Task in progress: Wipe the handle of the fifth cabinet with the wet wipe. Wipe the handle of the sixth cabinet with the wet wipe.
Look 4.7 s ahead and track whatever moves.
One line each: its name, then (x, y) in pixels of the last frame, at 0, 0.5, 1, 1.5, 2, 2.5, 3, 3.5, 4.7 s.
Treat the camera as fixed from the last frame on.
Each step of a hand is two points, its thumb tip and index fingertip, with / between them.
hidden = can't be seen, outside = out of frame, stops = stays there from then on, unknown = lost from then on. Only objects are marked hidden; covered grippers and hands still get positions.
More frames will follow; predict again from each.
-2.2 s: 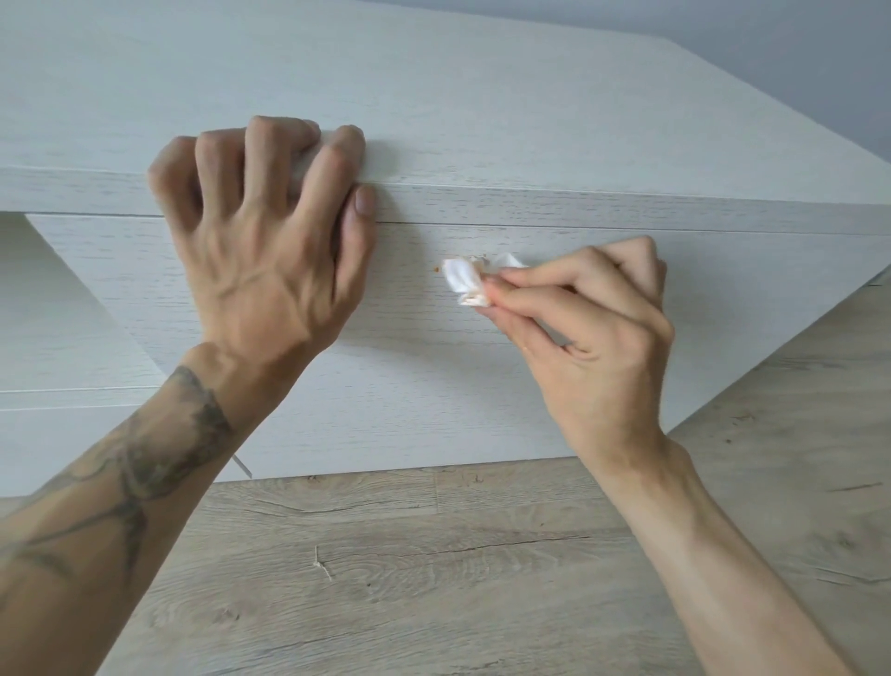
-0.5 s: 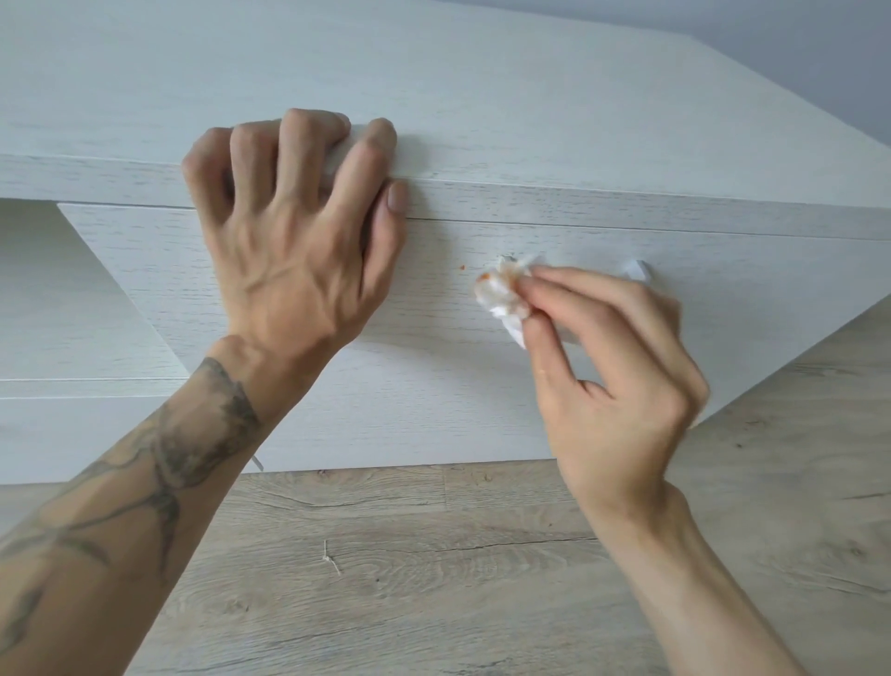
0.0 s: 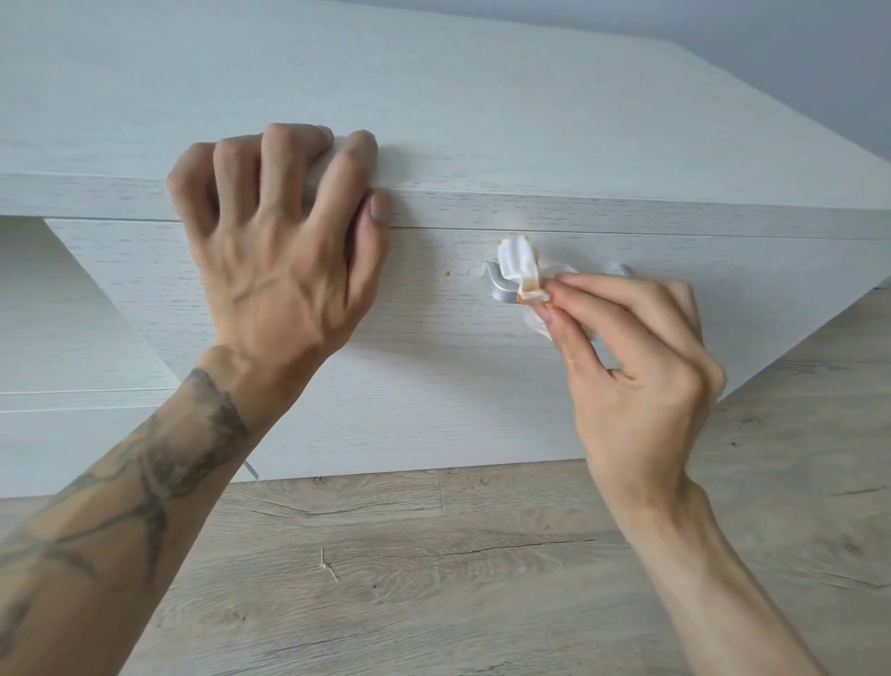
stained white wet wipe: (525, 276) (641, 282) (619, 276) (606, 271) (593, 280) (604, 277) (507, 267) (502, 280) outside
left hand: (351, 182)/(334, 145) (351, 182)/(334, 148) (350, 186)/(337, 153) (346, 185)/(333, 151) (349, 183)/(336, 151) (349, 184)/(336, 152) (351, 182)/(335, 151) (352, 184)/(337, 155) outside
right hand: (553, 303)/(559, 284) (658, 298)/(660, 281) (640, 297)/(651, 266) (632, 300)/(638, 266) (625, 310)/(622, 285) (618, 312)/(636, 276) (537, 295)/(537, 270) (544, 298)/(542, 281) outside

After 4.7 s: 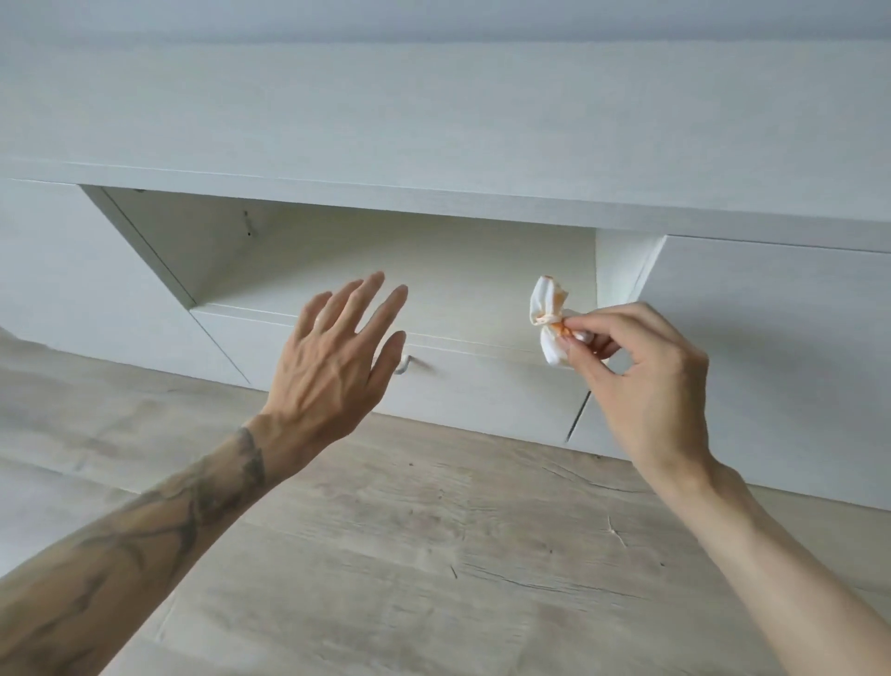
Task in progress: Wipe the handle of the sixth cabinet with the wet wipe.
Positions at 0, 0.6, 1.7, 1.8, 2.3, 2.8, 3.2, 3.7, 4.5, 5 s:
stained white wet wipe: (551, 318) (399, 321) (379, 357) (362, 355) (361, 348) (340, 350) (336, 342) (336, 344) (374, 362) (395, 364)
left hand: (395, 330)/(396, 285) (317, 309)/(328, 282) (314, 321)/(322, 292) stops
right hand: (568, 340)/(570, 328) (414, 336)/(408, 321) (388, 370)/(391, 358) (375, 367)/(375, 356) (368, 357)/(373, 346) (346, 361)/(350, 353) (341, 350)/(341, 353) (344, 347)/(339, 351) (378, 367)/(381, 364) (401, 373)/(407, 366)

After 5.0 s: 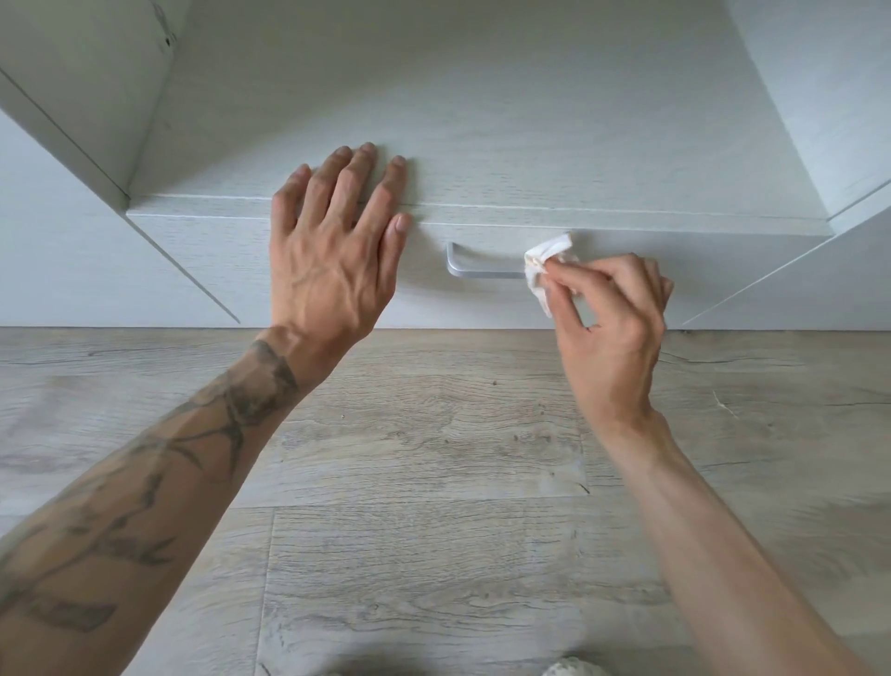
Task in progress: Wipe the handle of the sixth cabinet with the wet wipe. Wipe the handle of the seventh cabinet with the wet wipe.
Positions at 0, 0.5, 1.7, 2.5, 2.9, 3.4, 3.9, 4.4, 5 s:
stained white wet wipe: (540, 265) (551, 267) (497, 255) (536, 264) (561, 269) (418, 212) outside hidden outside
left hand: (393, 207)/(383, 152) (392, 207)/(382, 154) (394, 206)/(381, 154) (392, 206)/(382, 153) (394, 203)/(382, 152) (318, 243)/(301, 178) outside unknown
right hand: (557, 277)/(562, 265) (558, 277)/(567, 255) (500, 278)/(510, 261) (547, 284)/(558, 267) (565, 280)/(564, 265) (431, 237)/(429, 218) outside unknown

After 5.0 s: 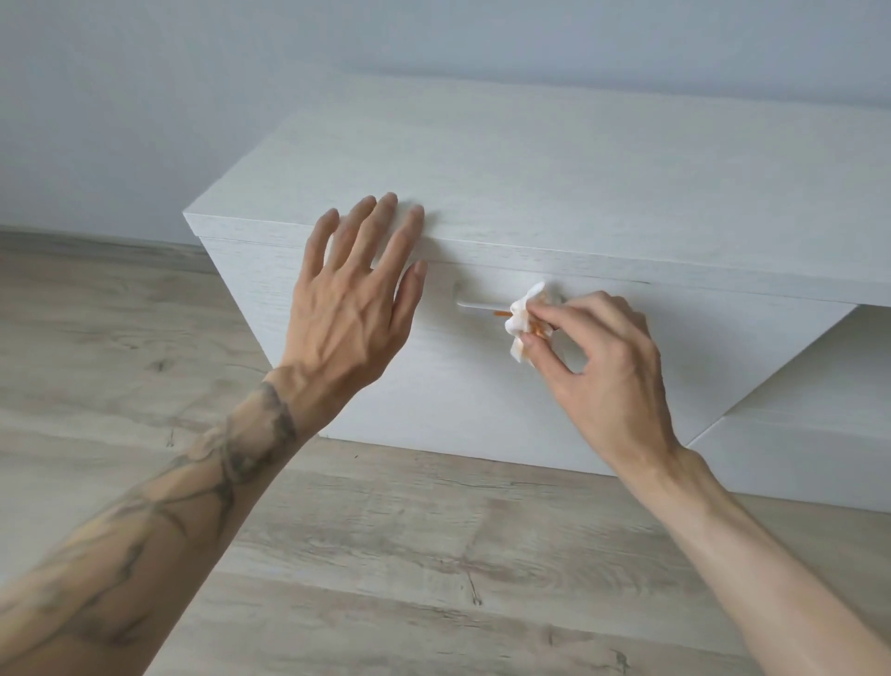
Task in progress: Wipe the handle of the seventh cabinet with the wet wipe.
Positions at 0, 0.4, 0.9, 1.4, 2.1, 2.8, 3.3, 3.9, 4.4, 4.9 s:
stained white wet wipe: (522, 321) (516, 316) (480, 312) (493, 313) (508, 313) (521, 311) (455, 298) (450, 291) (455, 303) (450, 291)
right hand: (534, 335)/(534, 313) (535, 315)/(536, 306) (499, 308)/(501, 305) (508, 310)/(508, 309) (525, 315)/(521, 317) (532, 314)/(531, 303) (467, 300)/(465, 300) (460, 289)/(453, 295) (467, 299)/(459, 306) (459, 290)/(451, 294)

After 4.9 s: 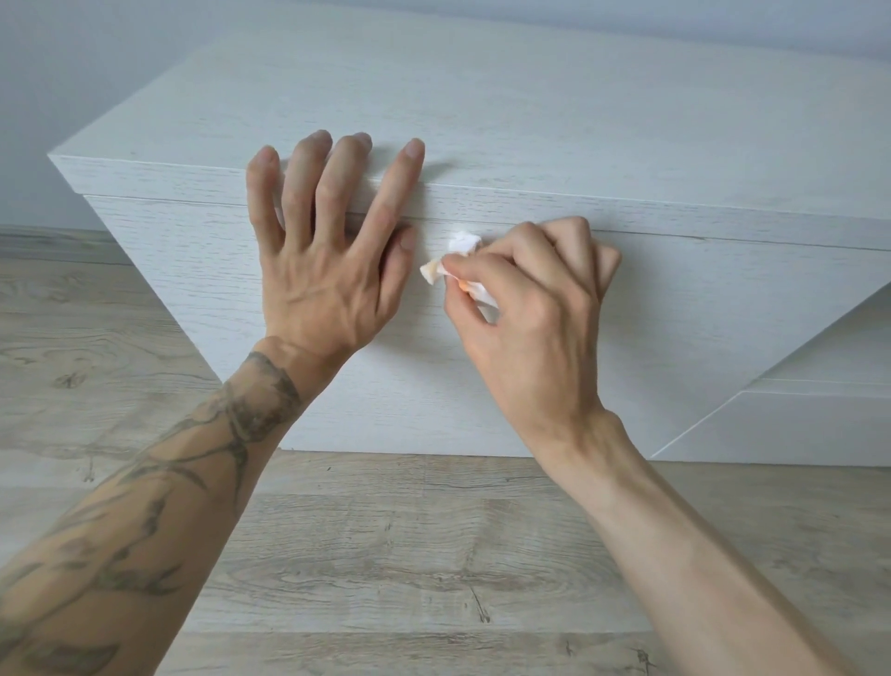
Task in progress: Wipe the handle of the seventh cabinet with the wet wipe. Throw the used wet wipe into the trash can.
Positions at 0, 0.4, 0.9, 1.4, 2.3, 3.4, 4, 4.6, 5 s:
stained white wet wipe: (455, 262) (582, 288) (590, 286) (587, 284) (425, 273) (740, 190) hidden hidden hidden
left hand: (383, 213)/(376, 137) (385, 216)/(378, 138) (379, 216)/(372, 137) (380, 215)/(373, 139) (386, 215)/(376, 141) (496, 126)/(498, 35) unknown
right hand: (466, 261)/(457, 265) (597, 289)/(595, 293) (610, 291)/(603, 270) (604, 291)/(593, 272) (456, 268)/(452, 272) (760, 196)/(765, 170) unknown

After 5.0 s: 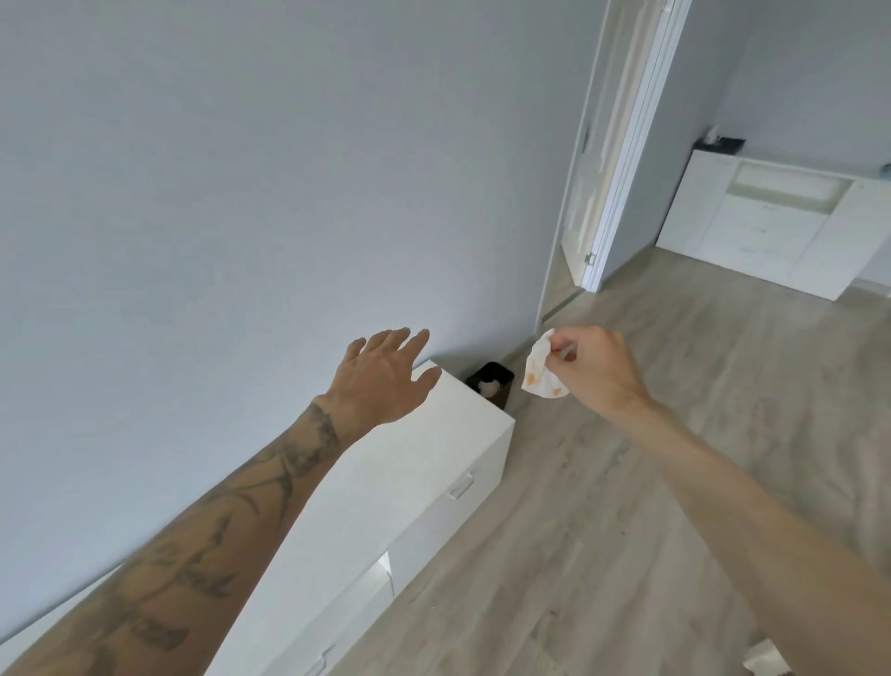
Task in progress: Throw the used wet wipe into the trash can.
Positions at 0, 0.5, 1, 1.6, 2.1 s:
stained white wet wipe: (542, 368) (600, 244) (607, 202) (548, 229) (515, 312)
left hand: (435, 363)/(424, 324) (549, 241)/(537, 222) (572, 206)/(556, 194) (526, 234)/(511, 228) (498, 318)/(484, 315)
right hand: (550, 358)/(543, 354) (608, 236)/(602, 234) (612, 195)/(608, 197) (551, 222)/(549, 224) (514, 308)/(516, 311)

